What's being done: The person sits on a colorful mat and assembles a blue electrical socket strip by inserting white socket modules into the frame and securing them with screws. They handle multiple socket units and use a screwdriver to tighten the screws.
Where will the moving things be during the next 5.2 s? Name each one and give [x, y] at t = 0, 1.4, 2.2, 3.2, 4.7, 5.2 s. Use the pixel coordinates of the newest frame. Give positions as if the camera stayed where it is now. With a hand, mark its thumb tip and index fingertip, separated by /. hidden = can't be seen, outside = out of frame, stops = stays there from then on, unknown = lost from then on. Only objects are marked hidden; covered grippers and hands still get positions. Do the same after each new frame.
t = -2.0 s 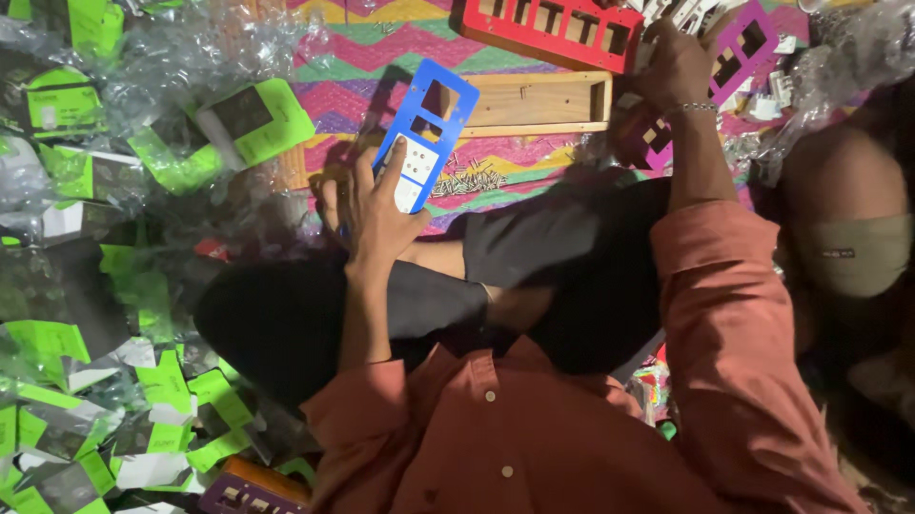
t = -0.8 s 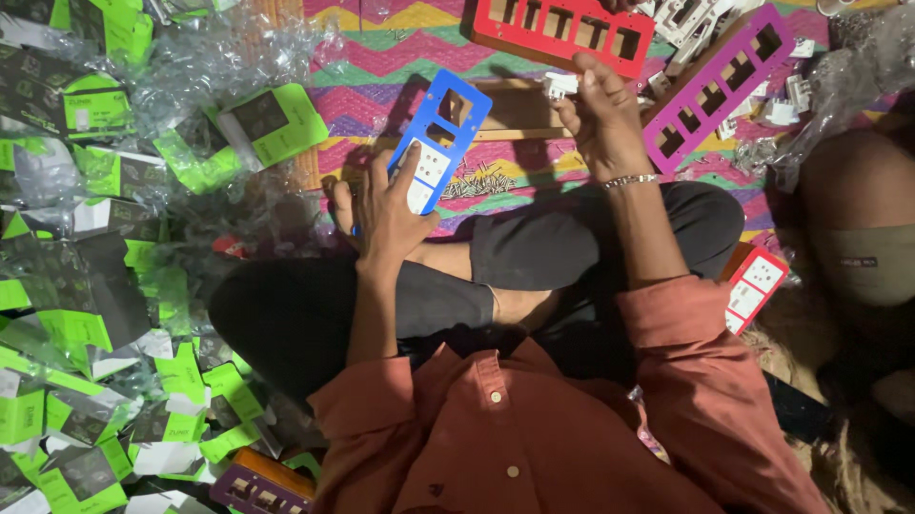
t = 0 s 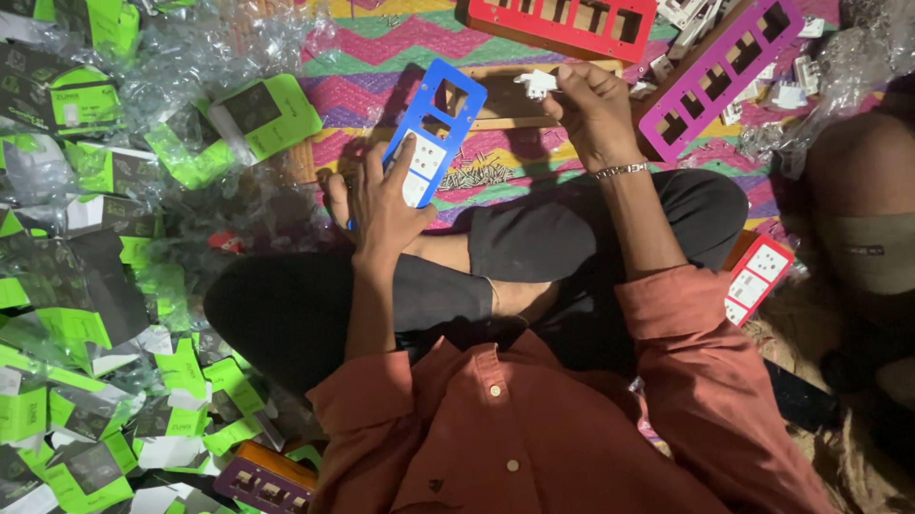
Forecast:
blue socket faceplate: [423, 151] [418, 144] [418, 148] [435, 161] [431, 148] [398, 145]
white switch module: hidden hidden hidden [499, 141] [447, 129] [403, 114]
left hand: [428, 207]/[409, 137] [425, 206]/[405, 136] [423, 202]/[404, 136] [435, 211]/[435, 152] [436, 202]/[423, 130] [416, 192]/[371, 123]
right hand: [566, 73]/[560, 77] [639, 89]/[659, 68] [659, 31]/[660, 30] [514, 118]/[495, 118] [477, 147]/[492, 171] [448, 185]/[446, 170]

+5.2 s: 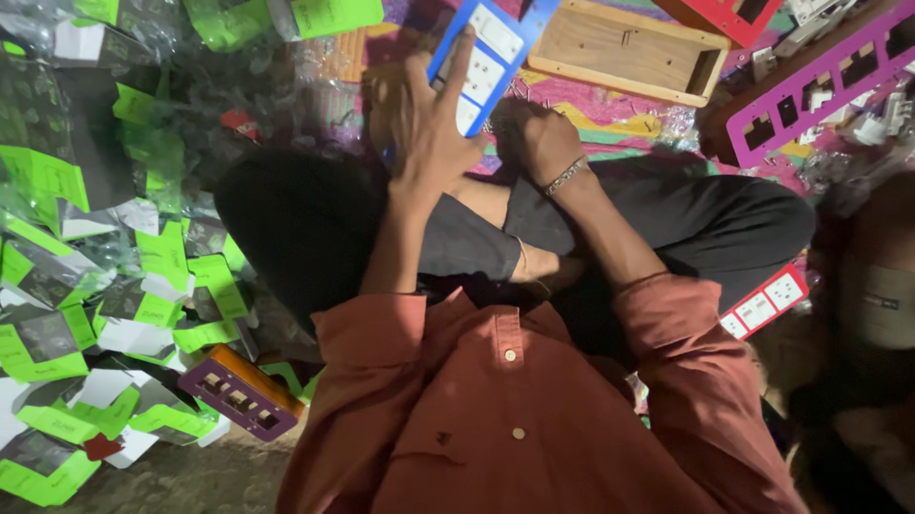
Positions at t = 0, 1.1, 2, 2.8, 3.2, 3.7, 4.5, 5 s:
blue socket faceplate: [479, 69] [498, 87] [512, 117] [516, 135] [514, 140] [524, 155] [527, 152] [513, 108]
white switch module: [496, 33] [523, 62] [542, 94] [555, 120] [563, 123] [575, 144] [573, 144] [534, 75]
left hand: [476, 129]/[463, 32] [485, 151]/[499, 52] [495, 170]/[534, 82] [497, 173]/[545, 109] [502, 172]/[554, 101] [507, 182]/[570, 125] [509, 187]/[563, 119] [518, 161]/[500, 56]
right hand: [507, 130]/[509, 113] [536, 123]/[543, 110] [556, 88]/[556, 87] [565, 103]/[556, 96] [559, 105]/[574, 49] [565, 129]/[579, 105] [570, 124]/[578, 101] [636, 39]/[617, 44]

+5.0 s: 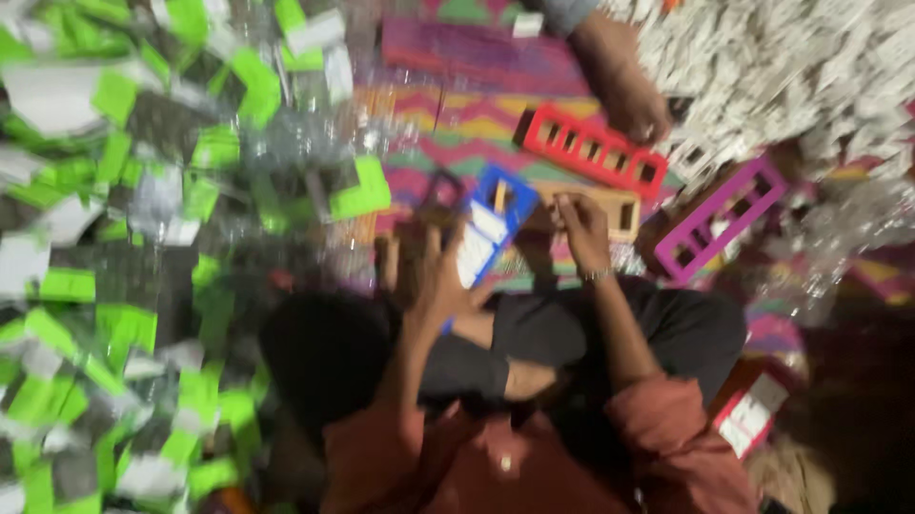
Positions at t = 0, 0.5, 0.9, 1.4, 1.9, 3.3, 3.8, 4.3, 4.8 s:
blue socket faceplate: [478, 246] [411, 220] [420, 224] [429, 228] [425, 232] [462, 245] stops
white switch module: [489, 223] [404, 188] [416, 192] [426, 195] [421, 196] [469, 216] stops
left hand: [489, 283]/[462, 212] [414, 255]/[430, 228] [406, 255]/[438, 220] [409, 257]/[445, 222] [410, 251]/[440, 223] [439, 263]/[482, 249] stops
right hand: [561, 196]/[551, 200] [447, 270]/[445, 259] [455, 268]/[453, 257] [445, 265]/[441, 260] [451, 258]/[453, 251] [487, 223]/[487, 216] [490, 227]/[490, 220] stops

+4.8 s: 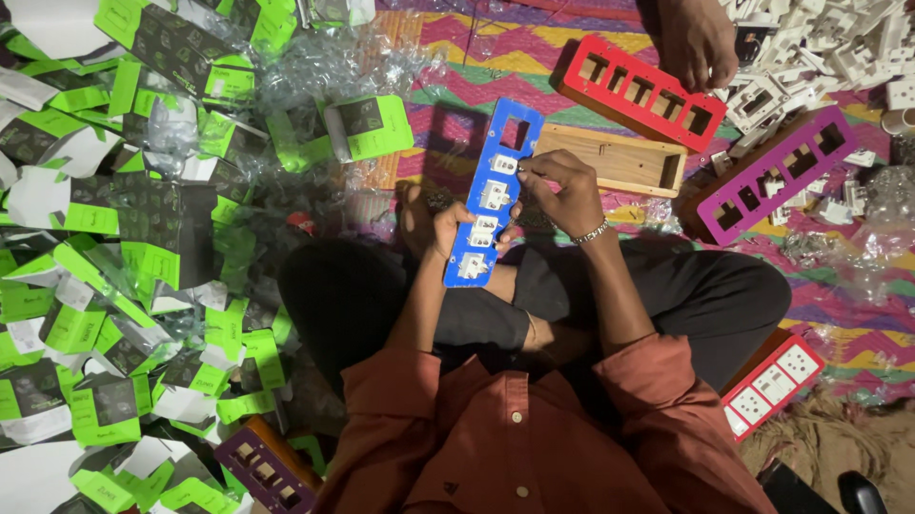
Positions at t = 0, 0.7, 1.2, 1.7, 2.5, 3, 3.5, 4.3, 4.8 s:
blue socket faceplate: [493, 194] [478, 187] [482, 190] [486, 197] [470, 189] [482, 202] [415, 181] [283, 171] [284, 153]
white switch module: [503, 164] [483, 154] [488, 156] [492, 160] [474, 157] [489, 169] [409, 140] [257, 137] [260, 125]
two-compartment wooden tray: hidden hidden hidden hidden outside outside outside [570, 110] [470, 69]
left hand: [466, 215]/[514, 195] [443, 212]/[503, 184] [447, 217]/[511, 191] [449, 214]/[511, 197] [446, 204]/[500, 188] [440, 208]/[492, 190] [389, 205]/[436, 177] [276, 196]/[318, 163] [271, 178]/[304, 146]
right hand: [524, 178]/[523, 166] [550, 182]/[517, 148] [564, 183]/[533, 144] [561, 174]/[534, 138] [508, 192]/[491, 151] [554, 211]/[529, 156] [716, 271]/[726, 248] [618, 127]/[608, 119] [515, 66]/[498, 67]

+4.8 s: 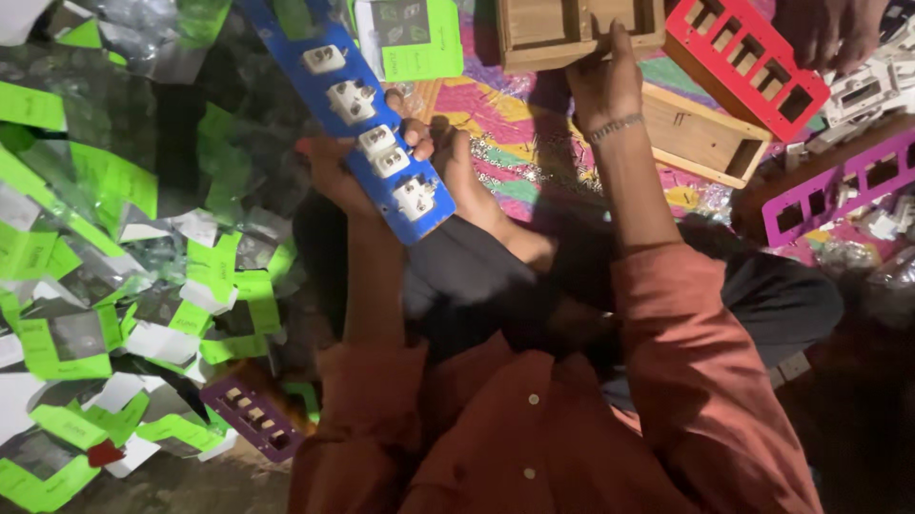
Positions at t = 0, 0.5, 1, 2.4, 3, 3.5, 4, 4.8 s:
blue socket faceplate: [350, 103] [392, 133] [407, 118] [393, 107] [401, 107] [401, 94] [399, 105] [403, 109]
white switch module: [323, 60] [371, 81] [386, 65] [382, 65] [389, 59] [387, 48] [382, 56] [384, 57]
bunch of small metal screws: [503, 154] [503, 154] [544, 170] [582, 174] hidden hidden hidden [584, 173]
left hand: [332, 135]/[375, 95] [384, 169]/[412, 117] [398, 161]/[425, 104] [387, 150]/[422, 114] [400, 145]/[423, 101] [402, 142]/[420, 84] [399, 147]/[418, 96] [399, 151]/[425, 102]
right hand: [621, 18]/[595, 11] [568, 220]/[571, 162] [551, 194]/[540, 146] [551, 176]/[556, 171] [624, 27]/[615, 62] outside [627, 44]/[632, 46] [579, 180]/[579, 168]

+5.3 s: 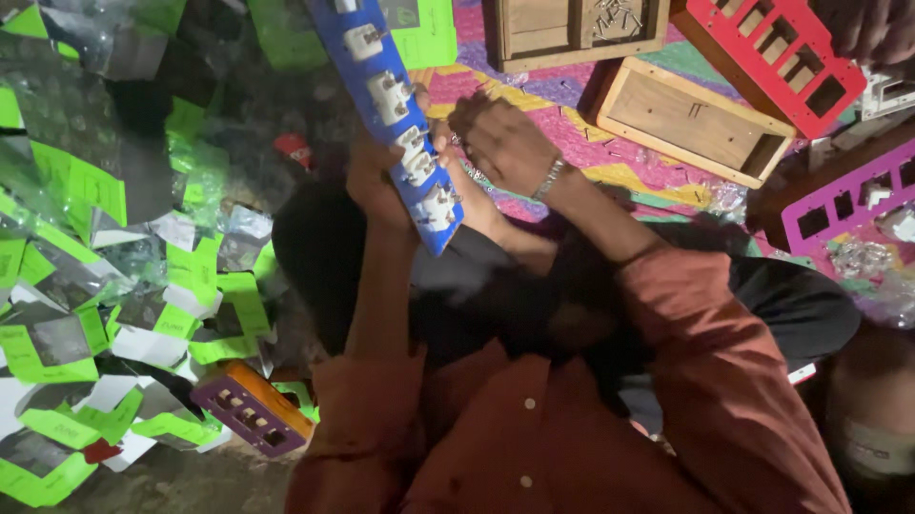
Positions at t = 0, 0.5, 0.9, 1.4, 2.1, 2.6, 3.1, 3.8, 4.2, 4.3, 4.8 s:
blue socket faceplate: [386, 97] [381, 99] [370, 104] [375, 114] [387, 100] [394, 97] [399, 97] [386, 104] [386, 100] [380, 99] [386, 119]
white switch module: [363, 41] [359, 46] [351, 54] [356, 62] [369, 46] [375, 46] [380, 45] [361, 50] [364, 47] [360, 48] [366, 70]
left hand: [388, 152]/[401, 86] [385, 153]/[399, 88] [374, 161]/[400, 93] [379, 161]/[402, 106] [394, 145]/[419, 90] [404, 147]/[430, 96] [407, 143]/[435, 106] [392, 159]/[416, 87] [393, 161]/[410, 86] [389, 164]/[409, 89] [371, 168]/[413, 99]
right hand: [472, 155]/[461, 130] [511, 175]/[499, 155] [513, 180]/[520, 165] [513, 163]/[519, 160] outside outside outside [555, 193]/[526, 167] [520, 176]/[513, 159] [514, 180]/[516, 164] [499, 177]/[517, 165]

